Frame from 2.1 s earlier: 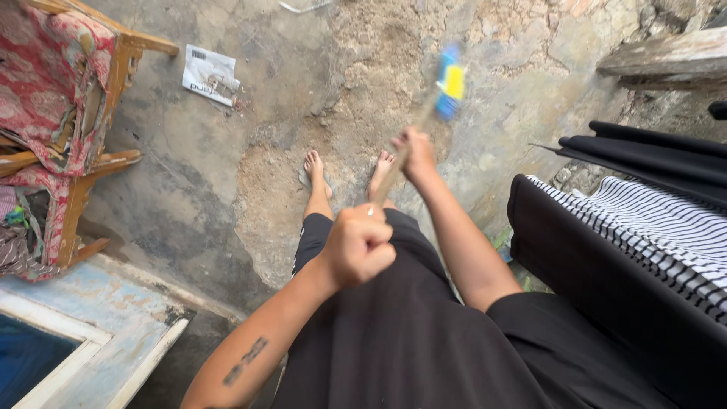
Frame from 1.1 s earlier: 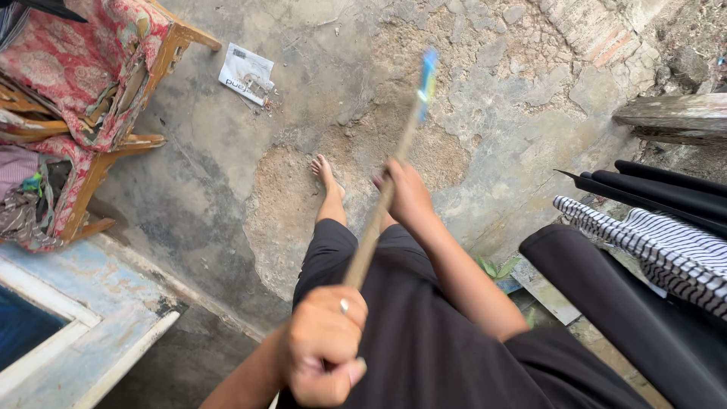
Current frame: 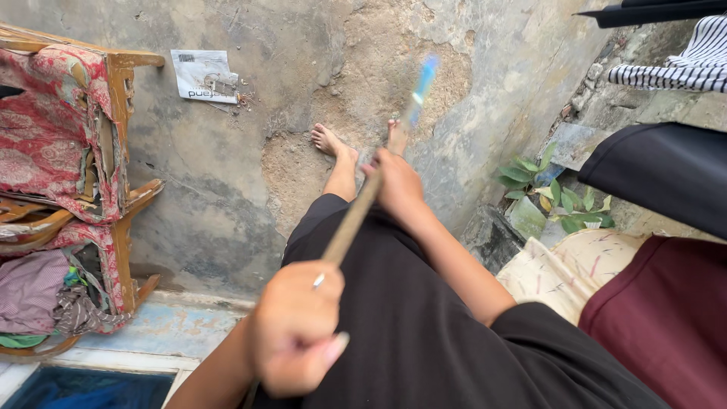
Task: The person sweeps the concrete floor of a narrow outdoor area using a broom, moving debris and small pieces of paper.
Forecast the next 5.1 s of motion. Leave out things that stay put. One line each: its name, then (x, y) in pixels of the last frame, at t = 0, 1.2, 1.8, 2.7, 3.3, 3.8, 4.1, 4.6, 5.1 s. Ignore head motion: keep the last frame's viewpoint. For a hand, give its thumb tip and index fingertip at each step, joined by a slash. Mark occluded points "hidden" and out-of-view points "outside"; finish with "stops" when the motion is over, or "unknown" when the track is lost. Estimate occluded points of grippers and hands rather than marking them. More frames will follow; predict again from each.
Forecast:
blue and yellow broom with wooden handle: (399, 142) (349, 107) (376, 201) (397, 164) (411, 199) (463, 149) (468, 154) (452, 195) (369, 239)
left hand: (334, 333)/(295, 328) (433, 303)/(415, 314) (593, 362)/(565, 358) (451, 319)/(450, 317) (411, 279)/(411, 276) (443, 298)/(446, 295) (449, 303)/(451, 299) (426, 303)/(428, 298) (404, 314)/(409, 311)
right hand: (365, 168)/(377, 162) (343, 120)/(352, 113) (393, 178)/(389, 195) (417, 157)/(424, 159) (454, 196)/(448, 187) (505, 147)/(503, 140) (522, 164)/(513, 147) (491, 201)/(490, 191) (402, 233)/(411, 235)

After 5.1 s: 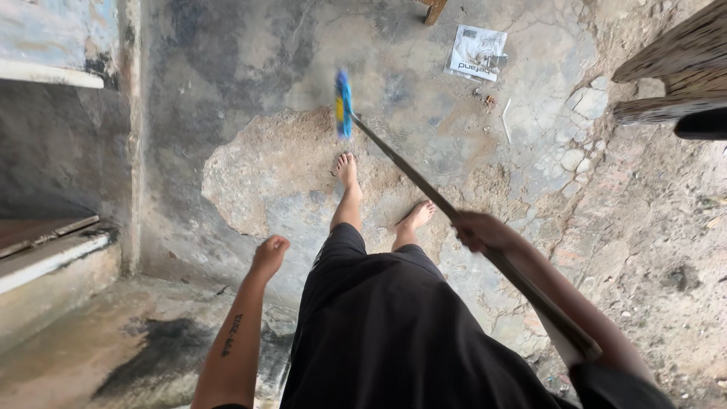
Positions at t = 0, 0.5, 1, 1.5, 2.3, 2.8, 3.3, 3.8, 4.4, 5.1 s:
blue and yellow broom with wooden handle: (423, 184) (408, 91) (487, 142) (462, 147) (496, 122) (535, 114) (417, 102) (512, 106) (392, 100) (462, 144)
left hand: (291, 240)/(288, 242) (270, 215)/(268, 216) (285, 214)/(283, 217) (285, 154)/(285, 155) (291, 152)/(289, 156) (292, 159)/(291, 159) (294, 153)/(294, 151) (284, 172)/(285, 172) (325, 166)/(325, 162) (322, 159)/(321, 156)
right hand: (457, 219)/(453, 227) (429, 121)/(435, 132) (511, 186)/(502, 181) (483, 176)/(478, 168) (521, 155)/(514, 142) (545, 147)/(541, 134) (436, 131)/(432, 126) (518, 142)/(513, 134) (404, 136)/(401, 133) (471, 181)/(465, 168)

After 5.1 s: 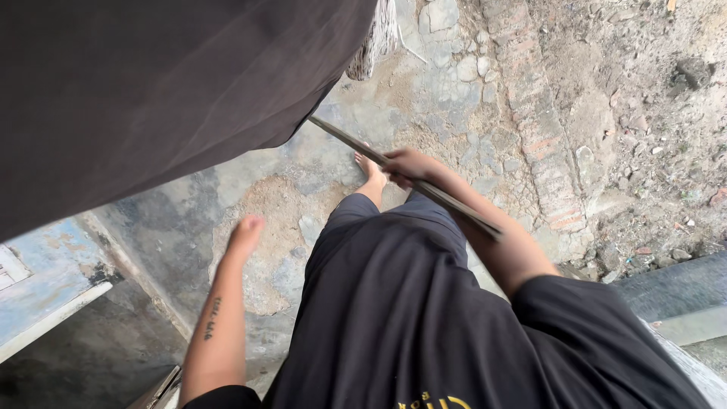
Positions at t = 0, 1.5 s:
blue and yellow broom with wooden handle: (361, 148) (415, 170)
right hand: (385, 171)/(378, 164) (436, 199)/(430, 195)

